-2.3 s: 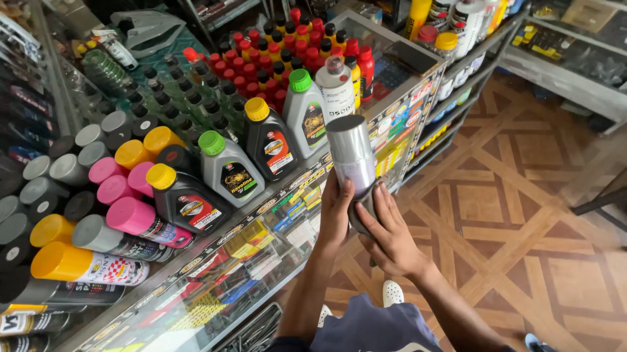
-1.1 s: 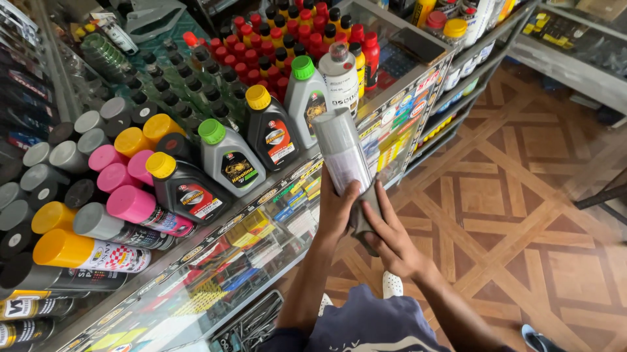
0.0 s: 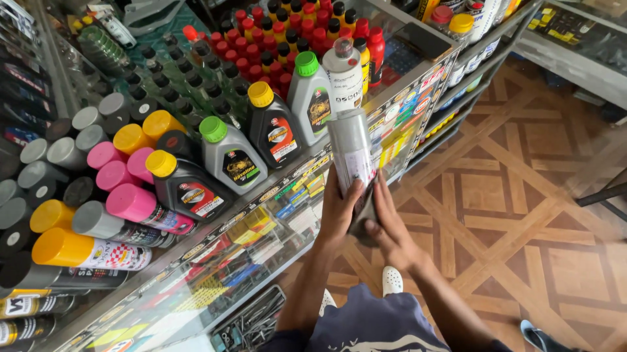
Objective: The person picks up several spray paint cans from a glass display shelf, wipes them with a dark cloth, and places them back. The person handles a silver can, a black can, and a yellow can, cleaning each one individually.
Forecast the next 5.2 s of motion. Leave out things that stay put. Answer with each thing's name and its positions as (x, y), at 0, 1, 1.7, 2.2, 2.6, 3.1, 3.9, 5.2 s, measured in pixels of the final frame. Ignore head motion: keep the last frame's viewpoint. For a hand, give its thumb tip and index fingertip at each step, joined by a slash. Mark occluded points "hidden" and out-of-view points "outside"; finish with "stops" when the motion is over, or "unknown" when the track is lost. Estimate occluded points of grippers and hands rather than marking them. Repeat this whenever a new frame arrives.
silver spray can with white label: (353, 161) (350, 160) (360, 160) (328, 160) (331, 163) (324, 171) (297, 260) (305, 287)
dark cloth: (364, 217) (362, 225) (375, 206) (375, 222) (355, 249) (343, 292) (343, 292) (327, 293)
left hand: (367, 181)/(346, 153) (353, 179)/(342, 154) (371, 180)/(362, 164) (343, 157)/(327, 149) (340, 156)/(331, 146) (348, 171)/(323, 156) (343, 273)/(308, 241) (315, 295)/(310, 284)
right hand: (367, 223)/(373, 182) (364, 229)/(370, 186) (373, 198)/(382, 149) (384, 228)/(383, 186) (392, 238)/(365, 197) (387, 214)/(380, 214) (374, 272)/(377, 273) (347, 291)/(347, 292)

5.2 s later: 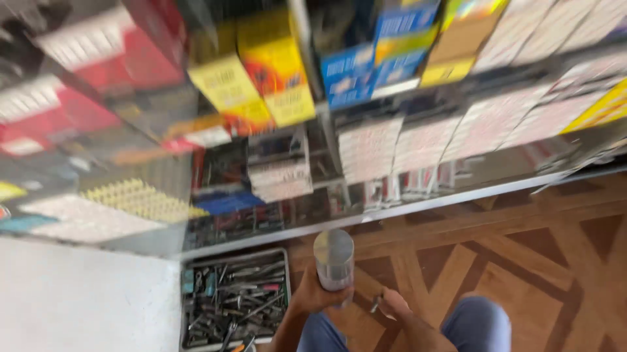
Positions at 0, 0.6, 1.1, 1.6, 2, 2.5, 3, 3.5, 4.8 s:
silver spray can with white label: (335, 268) (428, 260) hidden hidden hidden hidden hidden hidden hidden
left hand: (348, 291)/(346, 266) (529, 334)/(408, 193) unknown
right hand: (378, 297)/(378, 297) (615, 283)/(551, 255) unknown

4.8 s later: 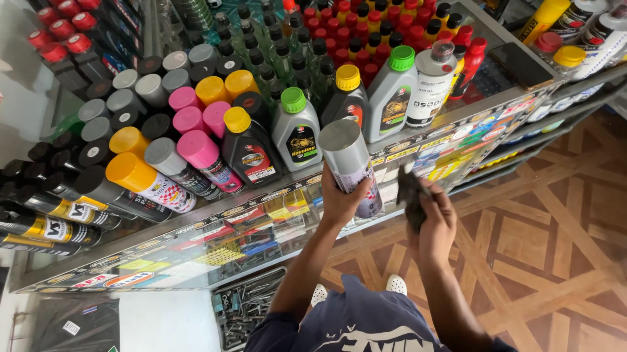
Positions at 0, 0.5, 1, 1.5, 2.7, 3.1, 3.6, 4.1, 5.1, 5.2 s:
silver spray can with white label: (352, 168) (382, 195) (384, 185) (397, 192) (400, 203) (406, 191) (398, 164) (389, 165) (357, 180) (352, 180)
dark cloth: (410, 196) (358, 169) (393, 147) (427, 158) (426, 204) (437, 185) (420, 170) (409, 167) (383, 158) (377, 164)
left hand: (373, 183)/(350, 153) (387, 215)/(384, 197) (398, 215)/(373, 186) (406, 215)/(396, 182) (403, 230)/(407, 191) (406, 215)/(411, 178) (403, 190)/(401, 156) (390, 188)/(385, 158) (360, 202)/(352, 177) (360, 203)/(352, 175)
right hand: (423, 196)/(425, 190) (401, 187)/(365, 123) (380, 194)/(389, 160) (405, 192)/(420, 148) (437, 201)/(428, 194) (438, 186)/(439, 185) (419, 165)/(422, 152) (415, 150)/(408, 154) (385, 174)/(376, 145) (362, 174)/(367, 145)

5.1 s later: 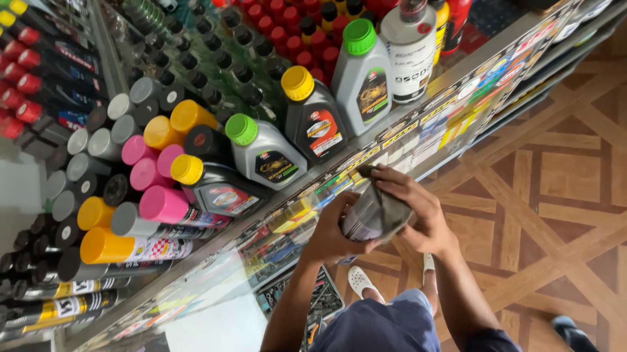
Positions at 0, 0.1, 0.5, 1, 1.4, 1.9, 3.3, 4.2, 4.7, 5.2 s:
silver spray can with white label: (366, 217) (360, 216) (355, 222) (341, 203) (338, 208) (328, 213) (264, 266) (91, 240) (0, 158) (48, 152)
dark cloth: (389, 203) (383, 212) (402, 225) (381, 235) (370, 240) (382, 226) (300, 246) (87, 229) (76, 156) (69, 113)
left hand: (376, 244)/(361, 212) (376, 243)/(360, 209) (365, 249)/(352, 215) (363, 221)/(334, 185) (359, 224)/(326, 190) (358, 230)/(320, 198) (290, 276)/(246, 253) (127, 260)/(66, 230) outside (68, 162)/(40, 138)
right hand: (396, 227)/(376, 185) (369, 228)/(366, 190) (392, 220)/(374, 207) (382, 232)/(359, 224) (374, 238)/(360, 225) (398, 224)/(390, 218) (327, 265)/(299, 231) (101, 252)/(34, 225) unknown

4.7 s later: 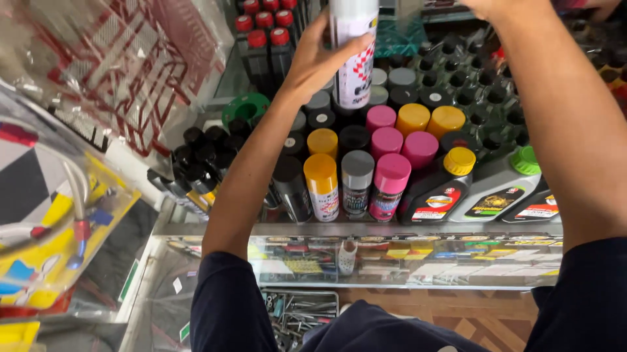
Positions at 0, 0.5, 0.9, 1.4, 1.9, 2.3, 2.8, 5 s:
silver spray can with white label: (354, 51) (348, 65) (347, 83) (343, 97) (344, 101) (343, 113) (344, 114) (376, 121)
dark cloth: (437, 88) (402, 48) (357, 45) (348, 73) (384, 101) (379, 116) (383, 110) hidden
black spray can with silver cap: (342, 98) (342, 98) (342, 98) (342, 98) (342, 98) (342, 98) (342, 98) (406, 206)
left hand: (367, 45)/(359, 10) (356, 84)/(357, 53) (351, 99)/(355, 72) (362, 100)/(341, 78) (360, 118)/(343, 104) (325, 114)/(320, 79) (321, 114)/(316, 85) (479, 255)/(465, 191)

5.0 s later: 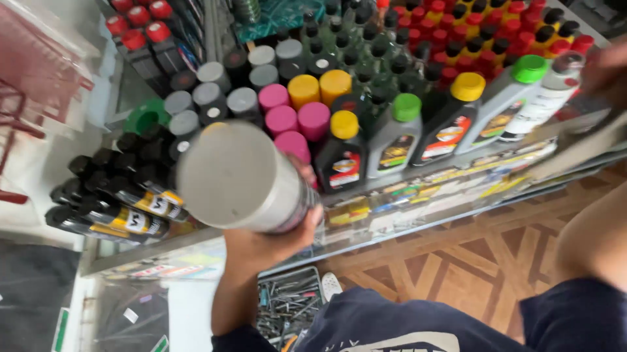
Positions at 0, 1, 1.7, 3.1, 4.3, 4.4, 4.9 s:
dark cloth: hidden (545, 264) (477, 234) (462, 222) (567, 223) (536, 234) (565, 216)
black spray can with silver cap: (253, 186) (490, 240) (455, 216) (447, 224) (530, 214) (512, 193) (525, 207)
left hand: (318, 213)/(288, 159) (517, 239)/(498, 231) (459, 219)/(458, 199) (448, 224)/(448, 203) (555, 220)/(539, 193) (526, 202)/(514, 181) (527, 207)/(524, 184)
right hand: outside/(577, 109) (569, 329)/(532, 252) (465, 247)/(493, 204) (461, 233)/(487, 190) (554, 237)/(600, 193) (514, 254)/(558, 213) (562, 224)/(605, 177)

